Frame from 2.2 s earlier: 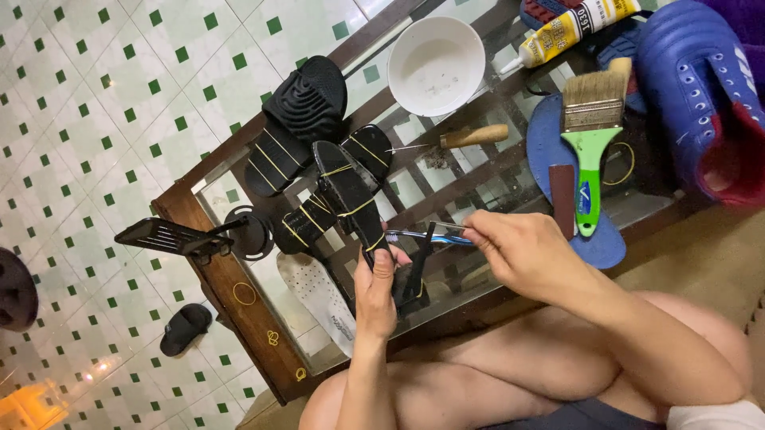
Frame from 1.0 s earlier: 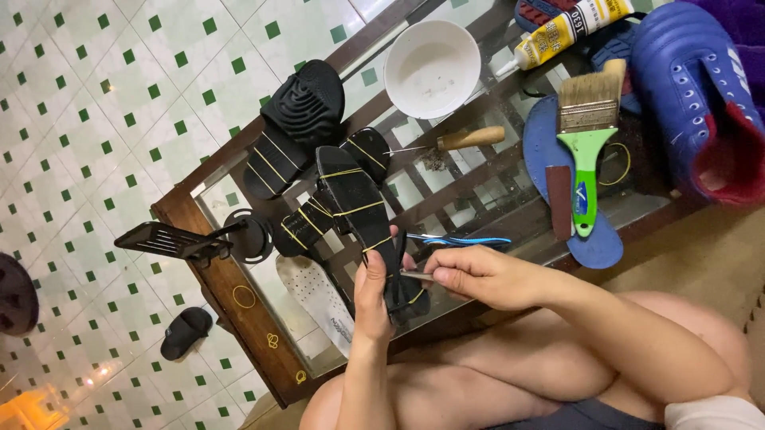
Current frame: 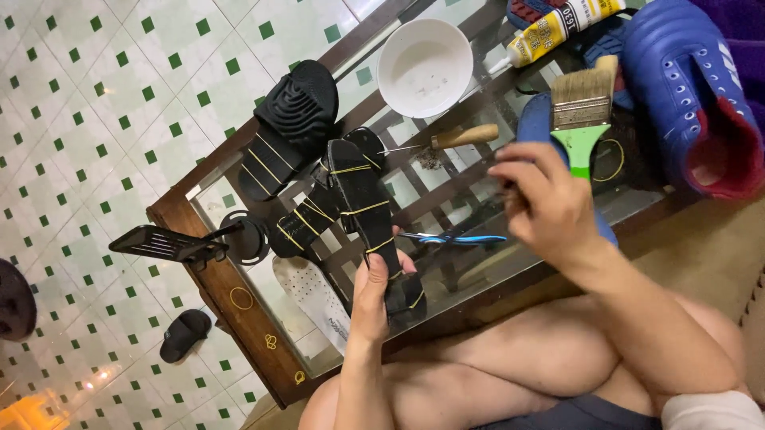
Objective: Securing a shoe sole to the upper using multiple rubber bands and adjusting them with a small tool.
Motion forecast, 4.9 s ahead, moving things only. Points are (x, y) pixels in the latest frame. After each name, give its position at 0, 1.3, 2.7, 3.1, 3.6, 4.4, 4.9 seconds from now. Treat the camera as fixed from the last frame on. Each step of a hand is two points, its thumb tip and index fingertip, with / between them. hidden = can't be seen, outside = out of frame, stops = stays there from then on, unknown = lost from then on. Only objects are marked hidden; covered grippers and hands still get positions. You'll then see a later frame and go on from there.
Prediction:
black sandal wrapped in yellow rubber bands: (367, 215) (363, 209) (350, 228) (352, 222) (351, 221) (350, 216) (375, 203)
metal tweezers: (507, 186) (452, 275) (438, 335) (446, 319) (449, 279) (440, 267) (450, 233)
left hand: (367, 242)/(414, 261) (385, 250)/(401, 254) (354, 252)/(380, 231) (360, 255)/(391, 252) (365, 258)/(386, 246) (374, 270)/(372, 235) (413, 284)/(398, 257)
right hand: (511, 179)/(491, 175) (432, 285)/(436, 290) (422, 304)/(419, 296) (417, 306)/(426, 312) (417, 301)/(421, 298) (430, 300)/(402, 264) (436, 269)/(410, 250)

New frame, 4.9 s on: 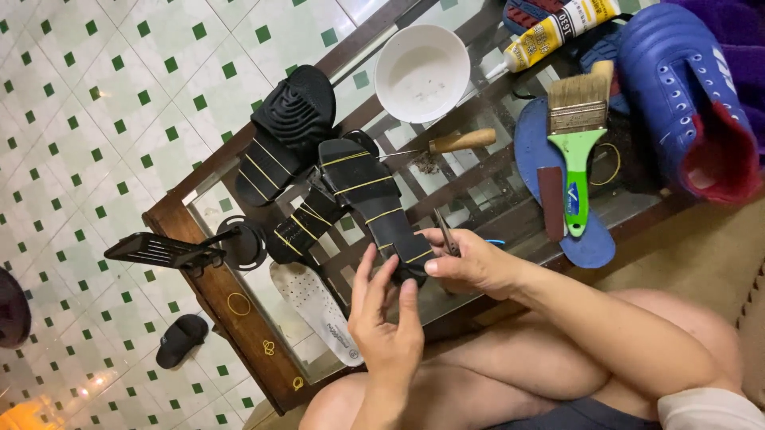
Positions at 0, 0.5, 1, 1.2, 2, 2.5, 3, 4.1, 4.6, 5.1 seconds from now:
black sandal wrapped in yellow rubber bands: (373, 205) (368, 205) (376, 198) (379, 195) (370, 195) (377, 194) (393, 193) (411, 199) (419, 202) (378, 199)
metal tweezers: (448, 235) (446, 241) (451, 231) (450, 232) (449, 238) (448, 237) (450, 303) (453, 320) (449, 305) (442, 299)
left hand: (411, 286)/(396, 259) (399, 276)/(400, 275) (408, 273)/(400, 258) (397, 270)/(401, 263) (415, 287)/(405, 284) (411, 286)/(402, 287) (423, 289)/(413, 285) (434, 298)/(428, 294) (434, 302)/(421, 297) (415, 310)/(402, 307)
right hand: (434, 271)/(409, 252) (433, 275)/(407, 247) (438, 269)/(408, 238) (437, 268)/(412, 233) (439, 282)/(406, 235) (436, 282)/(420, 227) (446, 279)/(432, 270) (450, 288)/(447, 281) (448, 296)/(446, 279) (465, 309)/(457, 299)

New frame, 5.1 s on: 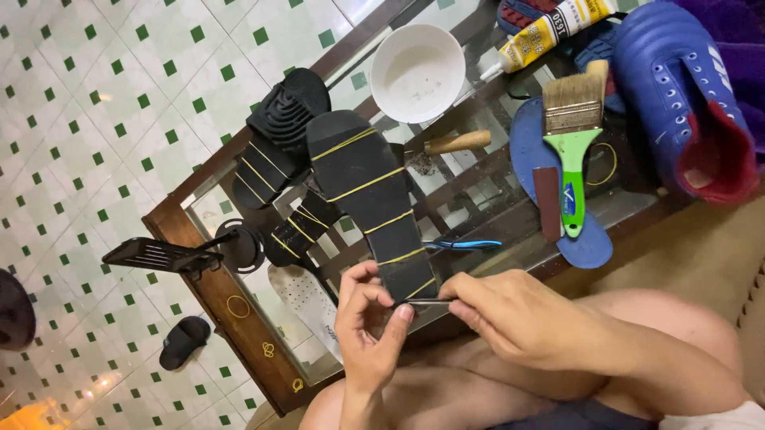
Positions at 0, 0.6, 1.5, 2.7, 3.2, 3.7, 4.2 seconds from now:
black sandal wrapped in yellow rubber bands: (371, 201) (335, 198) (324, 201) (353, 200) (351, 199) (339, 197) (354, 193)
metal tweezers: (435, 301) (442, 288) (430, 287) (434, 286) (428, 295) (451, 284) (444, 282)
left hand: (409, 312)/(395, 309) (405, 302)/(391, 300) (407, 302)/(393, 303) (410, 299)/(393, 304) (401, 293)/(386, 304) (401, 292)/(389, 310) (408, 293)/(393, 309)
right hand: (457, 310)/(450, 301) (452, 297)/(452, 298) (438, 294)/(433, 295) (446, 290)/(445, 307) (436, 302)/(431, 308) (466, 291)/(463, 282) (454, 286)/(443, 263)

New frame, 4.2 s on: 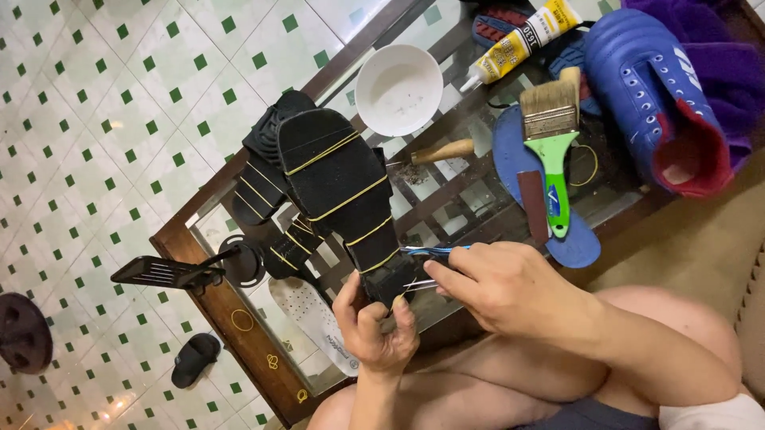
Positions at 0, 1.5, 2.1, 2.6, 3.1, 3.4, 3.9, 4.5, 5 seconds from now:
black sandal wrapped in yellow rubber bands: (345, 203) (367, 196) (388, 199) (386, 218) (364, 219) (353, 221) (342, 222) (344, 222) (381, 214)
metal tweezers: (432, 284) (433, 265) (417, 274) (406, 309) (414, 286) (430, 276) (418, 285) (422, 277) (422, 285)
left hand: (400, 297)/(386, 313) (402, 291)/(382, 295) (397, 297)/(351, 252) (369, 293)/(374, 248) (374, 290)/(359, 247) (362, 290)/(349, 247) (362, 286)/(342, 246) (355, 283)/(342, 242) (363, 275)/(362, 239)
right hand: (442, 288)/(430, 266) (450, 270)/(435, 248) (437, 275)/(428, 270) (429, 302)/(420, 296) (431, 276)/(426, 274) (445, 285)/(441, 279) (431, 296)/(421, 283) (438, 286)/(426, 274) (429, 284)/(426, 284)

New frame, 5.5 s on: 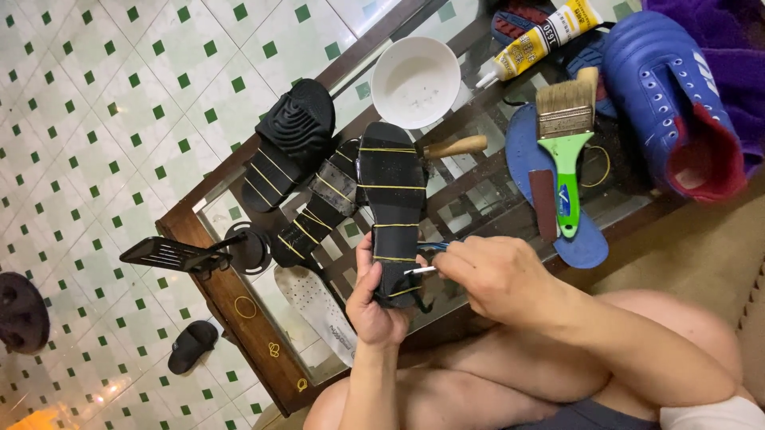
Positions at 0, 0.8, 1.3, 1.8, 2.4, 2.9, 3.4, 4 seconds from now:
black sandal wrapped in yellow rubber bands: (393, 208) (345, 210) (367, 208) (376, 208) (382, 210) (341, 210) (341, 211) (330, 218)
metal tweezers: (430, 269) (439, 288) (426, 286) (425, 283) (449, 255) (506, 353) (424, 300) (424, 349)
left hand: (376, 266)/(374, 231) (359, 283)/(342, 241) (359, 276)/(352, 237) (362, 277)/(360, 238) (368, 283)/(362, 242) (363, 286)/(343, 244) (369, 292)/(344, 251) (371, 289)/(341, 253)
right hand: (453, 259)/(443, 268) (453, 295)/(447, 280) (432, 291)/(430, 282) (431, 283)/(437, 286) (467, 252)/(452, 251) (527, 356)/(527, 346) (420, 297)/(405, 281) (425, 311)/(419, 304)

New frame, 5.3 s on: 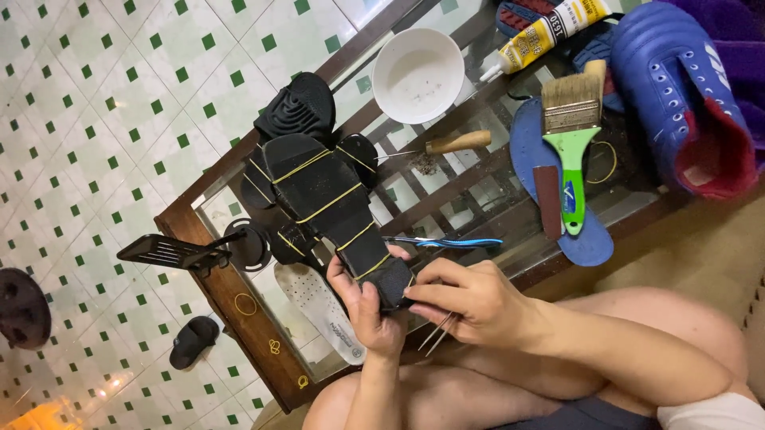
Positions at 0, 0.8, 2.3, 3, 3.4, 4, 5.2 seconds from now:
black sandal wrapped in yellow rubber bands: (335, 217) (333, 222) (374, 209) (392, 202) (403, 202) (405, 201) (407, 184)
metal tweezers: (440, 330) (421, 348) (452, 339) (457, 345) (456, 329) (454, 328) (466, 326)
left hand: (369, 286)/(346, 246) (367, 280)/(346, 249) (430, 314)/(375, 241) (423, 309)/(384, 241) (429, 308)/(387, 235) (426, 302)/(386, 237) (424, 292)/(393, 258)
right hand: (420, 308)/(410, 296) (425, 301)/(416, 294) (439, 298)/(432, 288) (437, 311)/(434, 302) (439, 305)/(437, 295) (438, 303)/(436, 294) (445, 305)/(444, 289)

